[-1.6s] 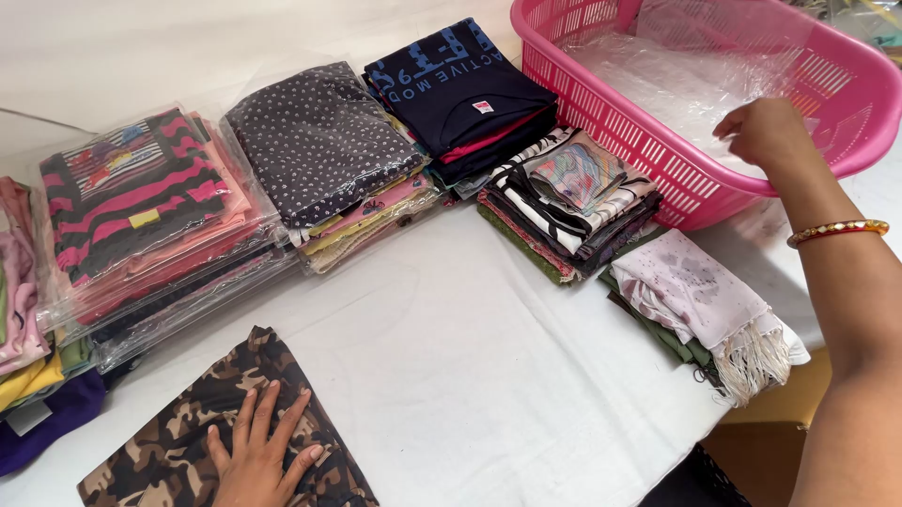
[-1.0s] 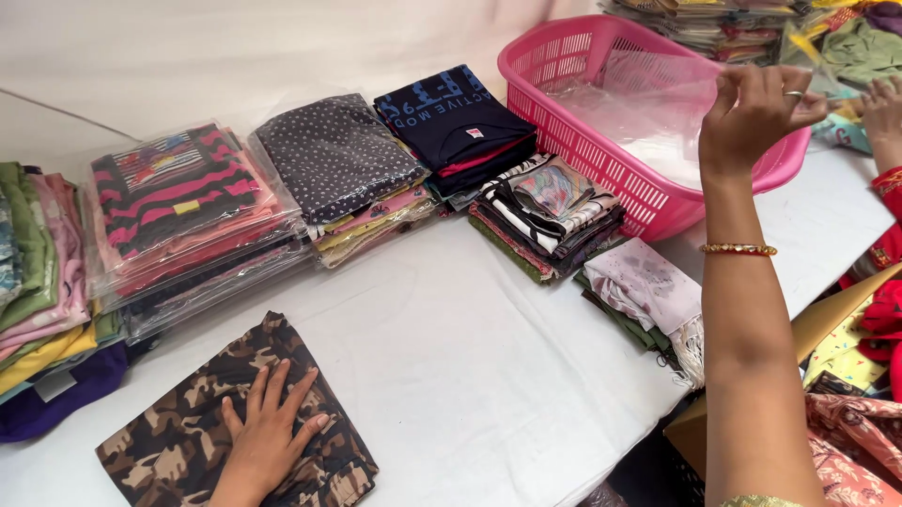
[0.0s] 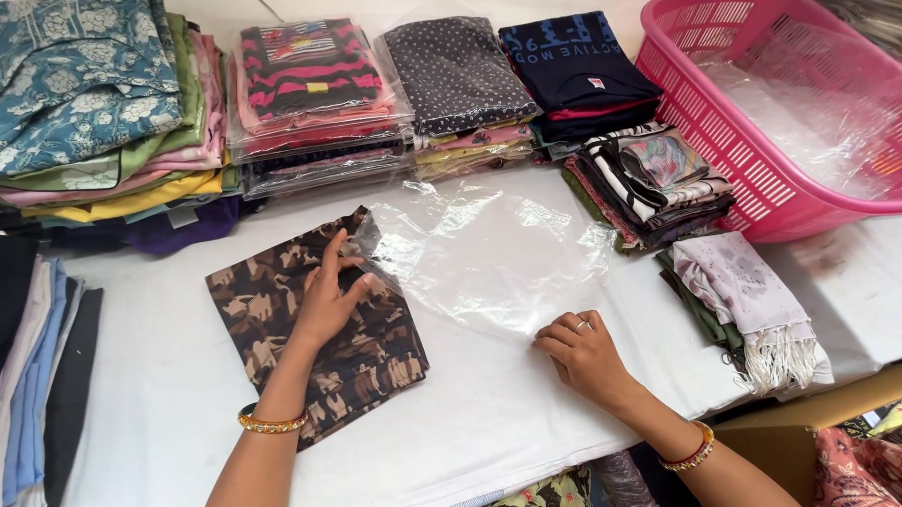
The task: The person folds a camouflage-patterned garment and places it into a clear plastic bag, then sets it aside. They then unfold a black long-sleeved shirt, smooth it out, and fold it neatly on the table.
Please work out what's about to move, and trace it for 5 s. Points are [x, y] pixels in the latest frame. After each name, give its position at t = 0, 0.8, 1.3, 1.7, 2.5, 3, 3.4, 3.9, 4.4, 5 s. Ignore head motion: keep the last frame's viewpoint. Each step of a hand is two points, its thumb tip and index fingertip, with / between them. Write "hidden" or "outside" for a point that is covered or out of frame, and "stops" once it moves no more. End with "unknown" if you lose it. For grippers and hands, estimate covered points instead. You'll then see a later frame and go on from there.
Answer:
camouflage garment: [318, 324] [318, 324] [318, 324] [318, 324] [327, 315] [331, 294] [386, 306] [648, 220] [646, 234] [721, 216]
clear plastic bag: [486, 261] [482, 311] [529, 296] [530, 294] [530, 294] [530, 294] [530, 294] [535, 306] [475, 321] [487, 290]
left hand: [372, 279]/[343, 232] [466, 498]/[489, 430] [334, 342]/[330, 282] [229, 343]/[190, 309] [294, 378]/[268, 348] [319, 307]/[319, 282] [263, 265]/[264, 245] [443, 219]/[444, 208] [339, 256]/[342, 240] [564, 194]/[560, 158]
right hand: [551, 349]/[537, 345] [591, 234]/[587, 244] [503, 349]/[496, 293] [485, 318]/[469, 290] [370, 310]/[377, 266] [336, 356]/[324, 269] [419, 324]/[377, 258] [695, 254]/[670, 157] [695, 268]/[671, 181] [772, 265]/[785, 164]

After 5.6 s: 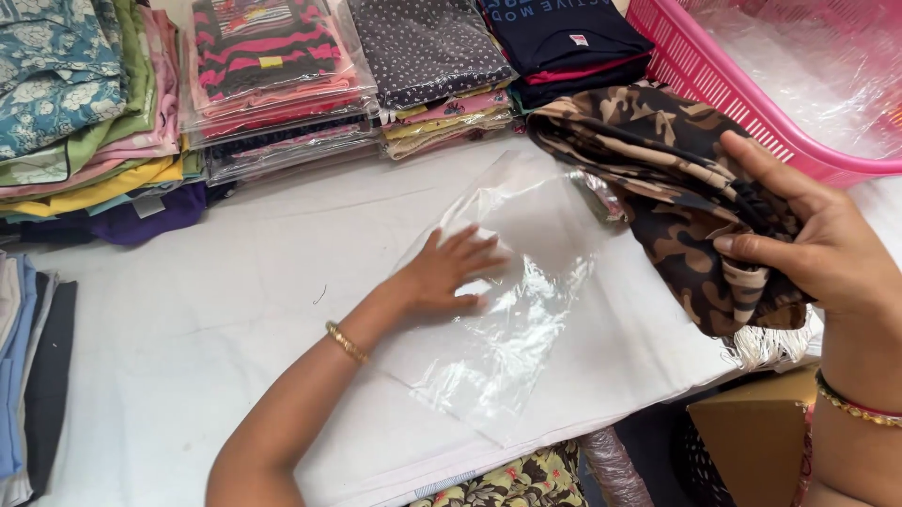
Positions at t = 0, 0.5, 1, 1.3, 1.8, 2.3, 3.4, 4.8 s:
camouflage garment: [676, 197] [606, 211] [583, 212] [564, 212] [569, 228] [576, 234] [597, 228] [440, 283]
clear plastic bag: [493, 296] [463, 318] [450, 270] [435, 258] [426, 263] [432, 255] [287, 235] [250, 242]
left hand: [487, 300]/[506, 256] [447, 386]/[468, 318] [462, 302]/[453, 251] [483, 339]/[477, 310] [470, 300]/[474, 298] [478, 345]/[508, 305] [432, 257]/[430, 228] [373, 278]/[397, 220]
right hand: [719, 248]/[726, 144] [651, 256]/[641, 160] [628, 258]/[613, 162] [614, 258]/[587, 168] [623, 279]/[595, 190] [633, 285]/[600, 195] [646, 277]/[633, 187] [517, 289]/[441, 278]

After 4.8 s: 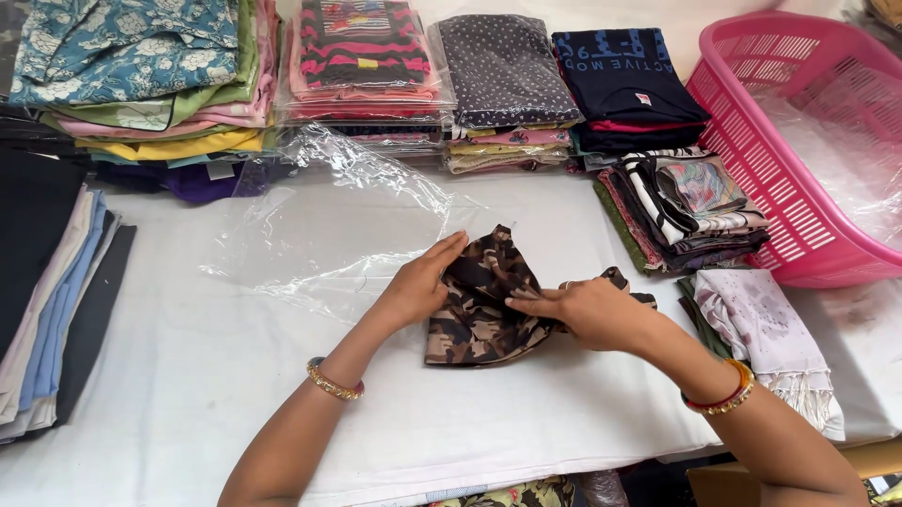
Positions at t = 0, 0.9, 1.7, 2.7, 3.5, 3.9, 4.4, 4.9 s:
camouflage garment: [505, 303] [521, 306] [509, 307] [530, 319] [493, 332] [485, 324] stops
clear plastic bag: [345, 232] [382, 234] [383, 215] [386, 214] [370, 221] stops
left hand: [434, 288]/[468, 236] [455, 299]/[486, 256] [442, 323]/[459, 319] [401, 333]/[428, 279] [426, 338]/[437, 297] [479, 398]/[507, 357] [473, 383]/[515, 368] [475, 384]/[516, 367]
right hand: [578, 322]/[506, 299] [568, 314]/[524, 262] [554, 355]/[532, 293] [467, 336]/[441, 301] [469, 284]/[476, 265] [486, 251]/[503, 223] [483, 256]/[504, 216] [492, 261]/[497, 210]

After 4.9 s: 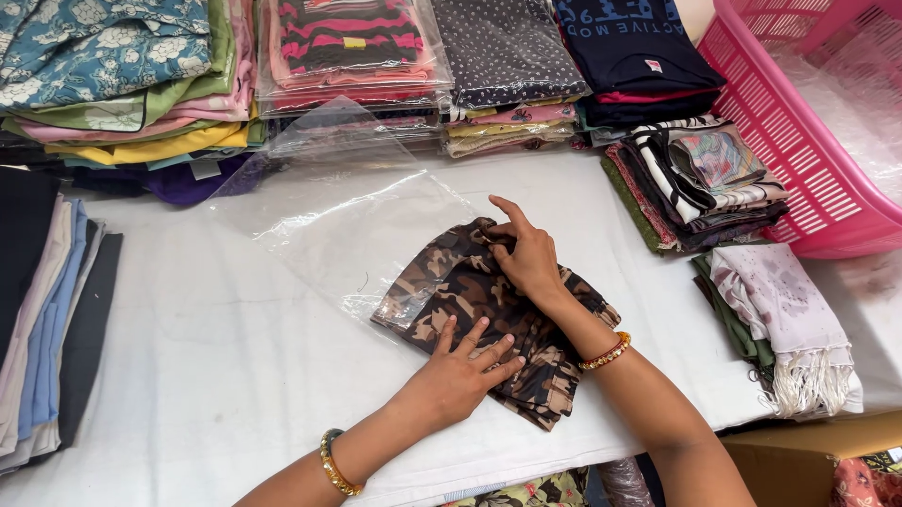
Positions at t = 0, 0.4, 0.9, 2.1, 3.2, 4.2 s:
clear plastic bag: [364, 214] [363, 214] [358, 215] [352, 213] [346, 261] [338, 244]
left hand: [479, 379]/[520, 360] [479, 378]/[520, 362] [479, 383]/[519, 363] [499, 378]/[524, 360] [436, 314]/[462, 257] [426, 361]/[462, 302]
right hand: [492, 251]/[496, 198] [482, 252]/[490, 200] [495, 276]/[476, 257] [560, 329]/[566, 276] [543, 400]/[531, 352] [555, 394]/[531, 339]

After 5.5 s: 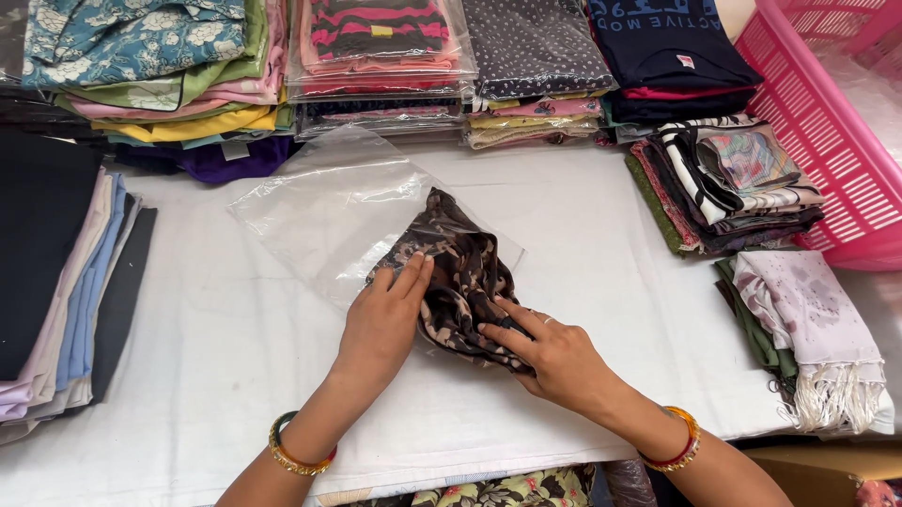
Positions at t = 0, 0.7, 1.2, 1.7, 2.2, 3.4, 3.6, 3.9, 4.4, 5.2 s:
camouflage garment: [454, 286] [443, 282] [407, 253] [436, 269] [431, 268] [402, 255] [406, 252] [404, 250] [407, 251] [411, 251]
clear plastic bag: [366, 232] [405, 264] [412, 271] [411, 274] [416, 274] [412, 276] [413, 277] [407, 273] [415, 277] [413, 277]
left hand: [398, 309]/[426, 257] [455, 373]/[494, 313] [467, 373]/[502, 312] [488, 381]/[505, 319] [473, 386]/[509, 330] [464, 383]/[502, 324] [464, 384]/[503, 325] [470, 365]/[498, 315] [464, 373]/[493, 320] [460, 377]/[494, 328]
right hand: [519, 371]/[486, 329] [529, 366]/[508, 321] [468, 324]/[456, 285] [500, 394]/[497, 334] [442, 381]/[404, 329] [443, 351]/[396, 326] [446, 342]/[399, 313] [417, 259]/[402, 221] [369, 213]/[388, 169] [377, 218]/[402, 174]

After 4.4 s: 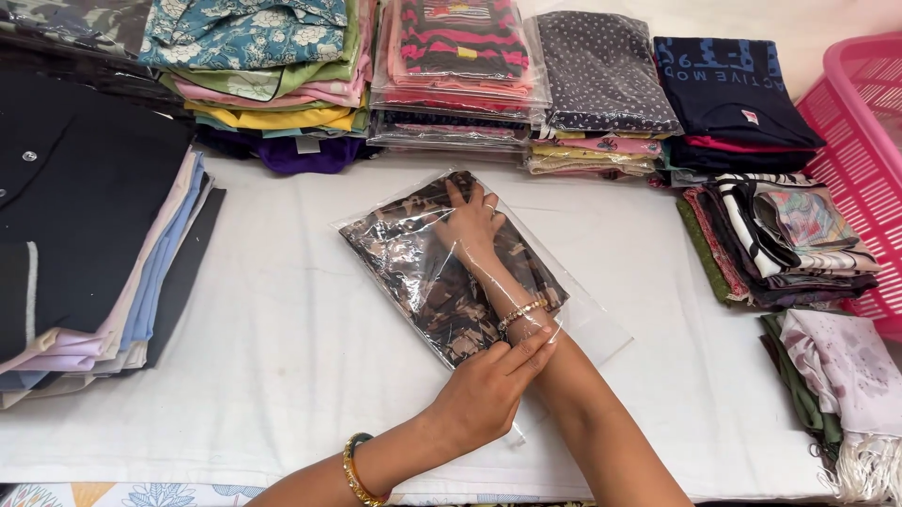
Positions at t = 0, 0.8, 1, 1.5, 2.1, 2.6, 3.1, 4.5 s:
clear plastic bag: [472, 289] [470, 289] [469, 288] [473, 291] [486, 299] [497, 289] [486, 281] [490, 282]
left hand: [511, 388]/[548, 340] [507, 393]/[549, 348] [506, 393]/[549, 348] [507, 392]/[551, 347] [480, 434]/[546, 400] [483, 413]/[494, 392] [462, 404]/[455, 406] [465, 389]/[500, 344]
right hand: [426, 222]/[449, 184] [431, 228]/[461, 190] [419, 234]/[438, 191] [399, 279]/[394, 240] [628, 401]/[598, 366] [599, 305]/[576, 290] [596, 315]/[592, 315] [577, 352]/[576, 302]

